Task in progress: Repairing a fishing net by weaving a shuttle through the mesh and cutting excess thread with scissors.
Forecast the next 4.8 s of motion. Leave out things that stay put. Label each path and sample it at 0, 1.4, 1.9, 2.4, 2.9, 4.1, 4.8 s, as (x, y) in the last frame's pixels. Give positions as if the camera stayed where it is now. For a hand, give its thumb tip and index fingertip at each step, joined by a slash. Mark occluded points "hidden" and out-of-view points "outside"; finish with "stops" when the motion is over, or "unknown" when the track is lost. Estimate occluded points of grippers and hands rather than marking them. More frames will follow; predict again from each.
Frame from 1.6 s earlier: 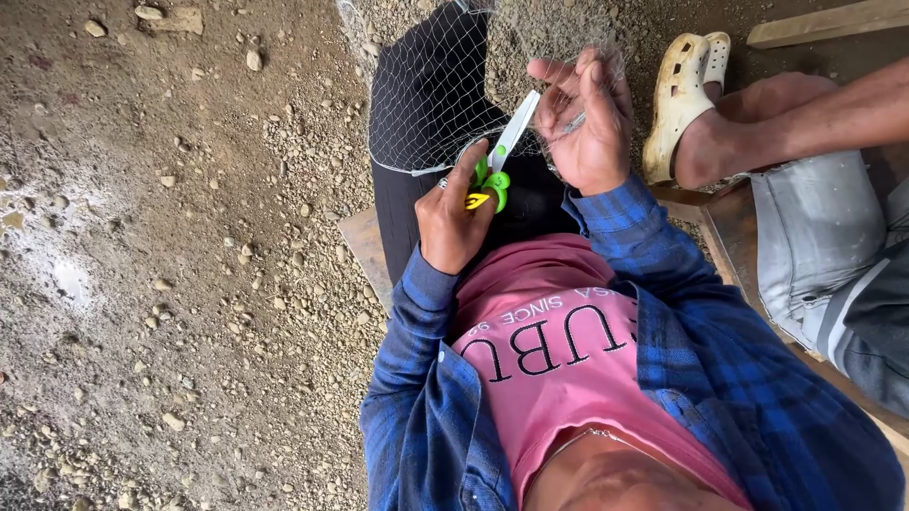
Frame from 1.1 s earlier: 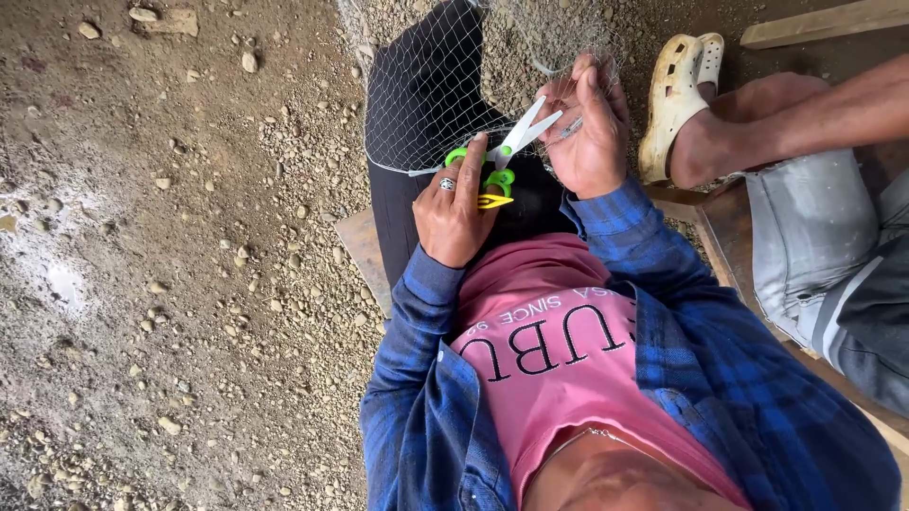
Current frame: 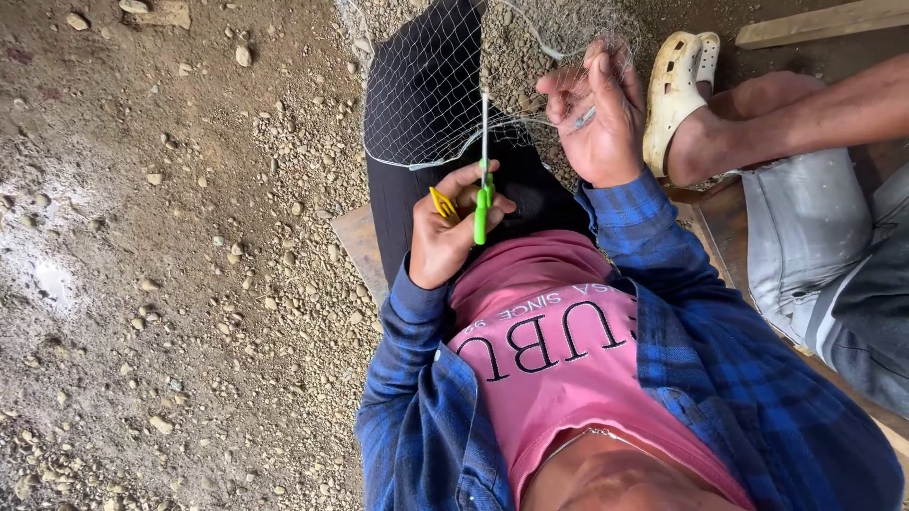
green-handled scissors: (484, 177) (490, 161) (484, 171) (357, 240) (372, 251) (377, 274) (377, 274)
yellow netting shuttle: (443, 206) (418, 209) (445, 221) (354, 255) (336, 224) (525, 128) (661, 211)
fishing net: (462, 82) (484, 85) (482, 86) (467, 69) (458, 66) (482, 69) (473, 86)
left hand: (502, 211)/(492, 166) (451, 163)/(463, 134) (447, 179)/(455, 149) (364, 254)/(351, 244) (350, 210)/(336, 203) (536, 127)/(555, 103) (690, 234)/(702, 232)
right hand: (600, 62)/(587, 65) (606, 89)/(589, 80) (603, 78)/(585, 82) (631, 47)/(616, 51) (629, 33)/(619, 38) (551, 124)/(555, 107) (560, 102)/(553, 74)

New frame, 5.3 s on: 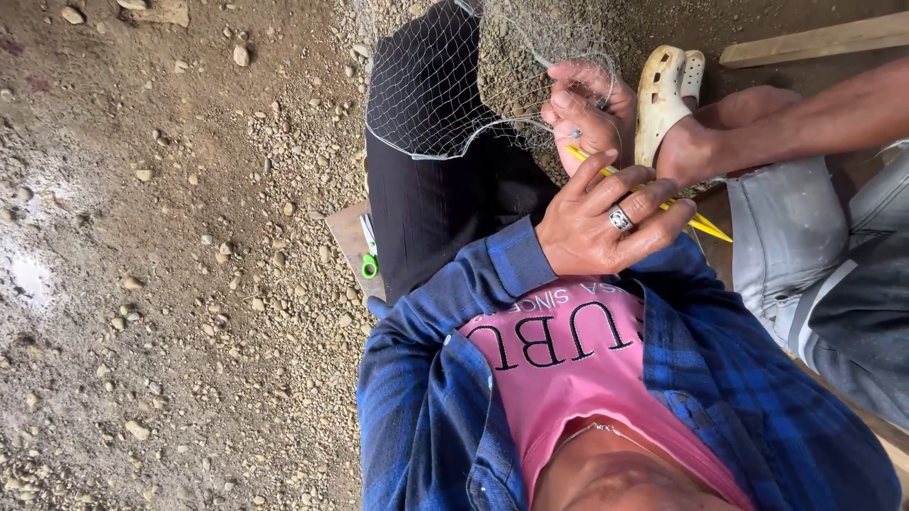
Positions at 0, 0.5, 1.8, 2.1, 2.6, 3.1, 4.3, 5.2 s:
yellow netting shuttle: (649, 194) (649, 193) (412, 243) (437, 173) (445, 164) (453, 152) (469, 245) (442, 177)
fishing net: (469, 80) (468, 80) (462, 91) (464, 92) (465, 90) (460, 85) (445, 103) (442, 106)
left hand: (671, 210)/(687, 207) (671, 207)/(687, 205) (417, 248)/(408, 216) (443, 169)/(458, 140) (455, 158)/(474, 135) (469, 148)/(493, 135) (459, 254)/(456, 215) (435, 185)/(441, 164)
right hand: (561, 98)/(557, 76) (554, 92)/(556, 86) (535, 110)/(535, 106) (521, 126)/(519, 124) (519, 143)/(516, 131) (507, 146)/(504, 141) (484, 140)/(484, 133) (486, 156)/(485, 153)

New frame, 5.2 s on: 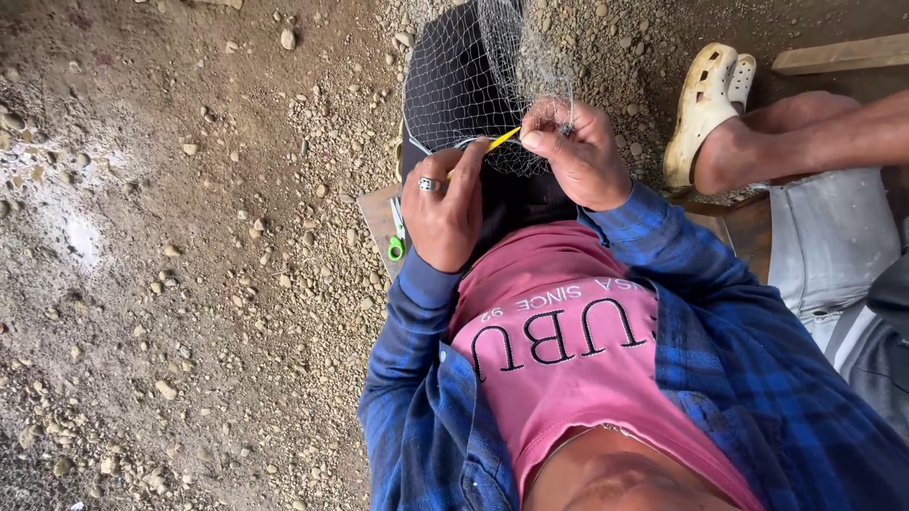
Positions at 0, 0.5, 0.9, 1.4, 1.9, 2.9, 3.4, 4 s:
yellow netting shuttle: (480, 152) (496, 143) (509, 127) (445, 140) (481, 199) (414, 181) (395, 162) (472, 221)
fishing net: (486, 82) (491, 80) (482, 70) (488, 81) (487, 91) (482, 95) stops
left hand: (472, 160)/(480, 138) (486, 157)/(507, 135) (513, 128)/(517, 115) (463, 129)/(479, 120) (513, 201)/(545, 192) (472, 180)/(468, 160) (413, 148)/(440, 141) (507, 222)/(534, 219)
right hand: (525, 135)/(524, 132) (526, 138)/(520, 123) (515, 126)/(523, 137) (534, 113)/(529, 111) (528, 122)/(523, 116) (525, 120)/(518, 117) (526, 120)/(517, 119) (513, 134)/(508, 136)

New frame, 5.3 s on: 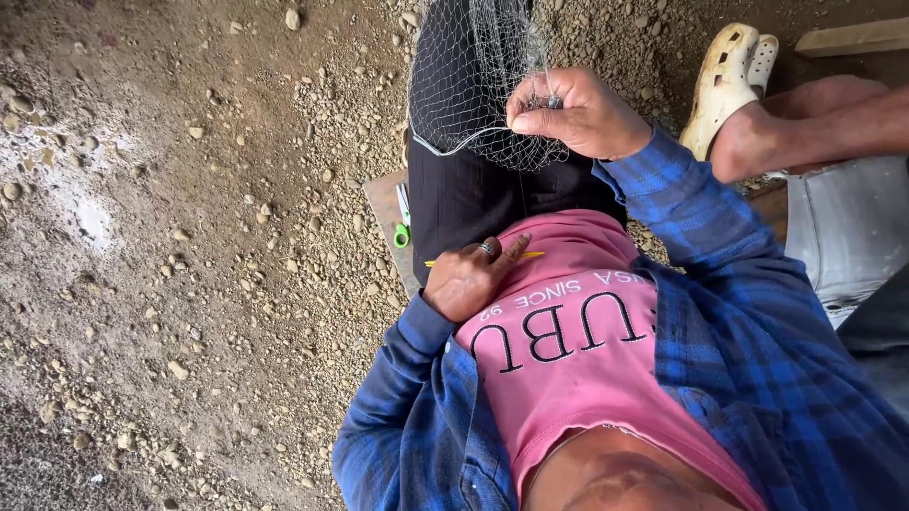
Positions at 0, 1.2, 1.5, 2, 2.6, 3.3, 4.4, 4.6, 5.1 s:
yellow netting shuttle: (483, 258) (477, 262) (521, 288) (462, 143) (470, 138) (485, 122) (467, 121) (439, 132) (418, 336)
fishing net: (486, 82) (495, 67) (493, 57) (504, 57) (504, 55) (505, 51) (498, 55) stops
left hand: (504, 263)/(525, 234) (507, 272)/(524, 246) (537, 305)/(570, 274) (464, 138)/(494, 106) (478, 129)/(505, 107) (482, 129)/(502, 104) (450, 124)/(468, 104) (479, 125)/(486, 110) (434, 333)/(446, 334)
right hand: (515, 121)/(509, 121) (549, 103)/(549, 103) (540, 122)/(563, 89) (566, 81)/(561, 83) (566, 99)/(568, 93) (566, 96)/(566, 96) (557, 80)/(557, 82) (561, 85)/(558, 85) (550, 79)/(552, 83)

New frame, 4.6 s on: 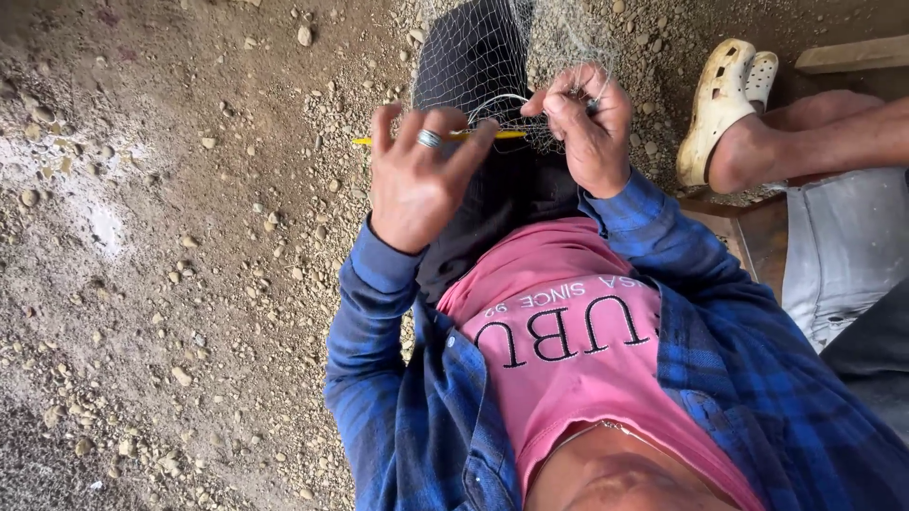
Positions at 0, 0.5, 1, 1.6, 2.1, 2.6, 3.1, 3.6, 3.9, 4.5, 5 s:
yellow netting shuttle: (439, 138) (414, 329) (487, 256) (498, 239) (501, 123) (514, 106) (724, 258) (797, 354) (811, 367) (812, 364) (779, 314)
left hand: (478, 132)/(484, 117) (430, 327)/(441, 329) (516, 265)/(529, 234) (523, 260)/(542, 220) (496, 131)/(499, 108) (515, 114)/(510, 84) (748, 258)/(769, 276) (789, 356)/(829, 349) (805, 371)/(845, 372) (804, 362)/(836, 371) (738, 306)/(778, 302)
right hand: (556, 94)/(554, 94) (546, 89)/(548, 92) (540, 108)/(545, 107) (550, 111)/(550, 97) (555, 103)/(554, 101) (548, 111)/(548, 107) (576, 81)/(574, 78) (611, 71)/(617, 66) (609, 76)/(615, 73) (579, 103)/(586, 84) (583, 99)/(599, 62)

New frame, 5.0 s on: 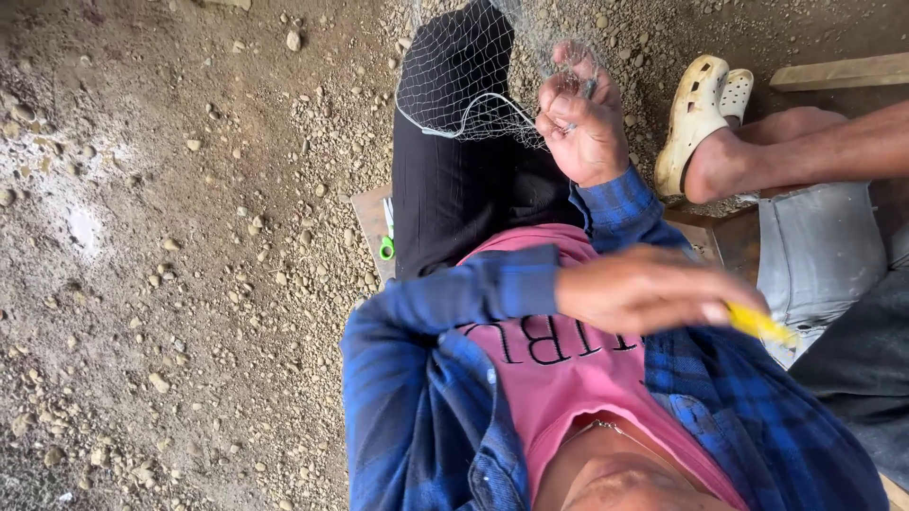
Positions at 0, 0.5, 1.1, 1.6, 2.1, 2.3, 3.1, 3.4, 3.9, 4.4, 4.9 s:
yellow netting shuttle: (739, 315) (469, 144) (517, 111) (470, 70) (431, 116) (470, 158) (513, 227) (521, 235) (435, 133) (448, 88) (503, 126)
fishing net: (486, 71) (490, 67) (493, 54) (499, 58) (482, 67) (482, 72) (477, 71) (477, 74) (482, 64) (494, 49) (481, 57)
left hand: (700, 307)/(738, 304) (479, 144)/(500, 117) (525, 121)/(540, 94) (451, 59)/(466, 59) (479, 118)/(490, 111) (517, 175)/(531, 163) (523, 234)/(530, 196) (533, 241)/(548, 202) (464, 134)/(497, 101) (485, 95)/(513, 80) (524, 139)/(564, 123)
right hand: (557, 105)/(572, 70) (546, 116)/(549, 45) (521, 115)/(559, 28) (518, 101)/(550, 21) (518, 110)/(535, 30) (512, 118)/(527, 37) (512, 124)/(519, 49) (522, 126)/(530, 55) (555, 91)/(578, 26) (554, 99)/(573, 35) (542, 120)/(533, 55)

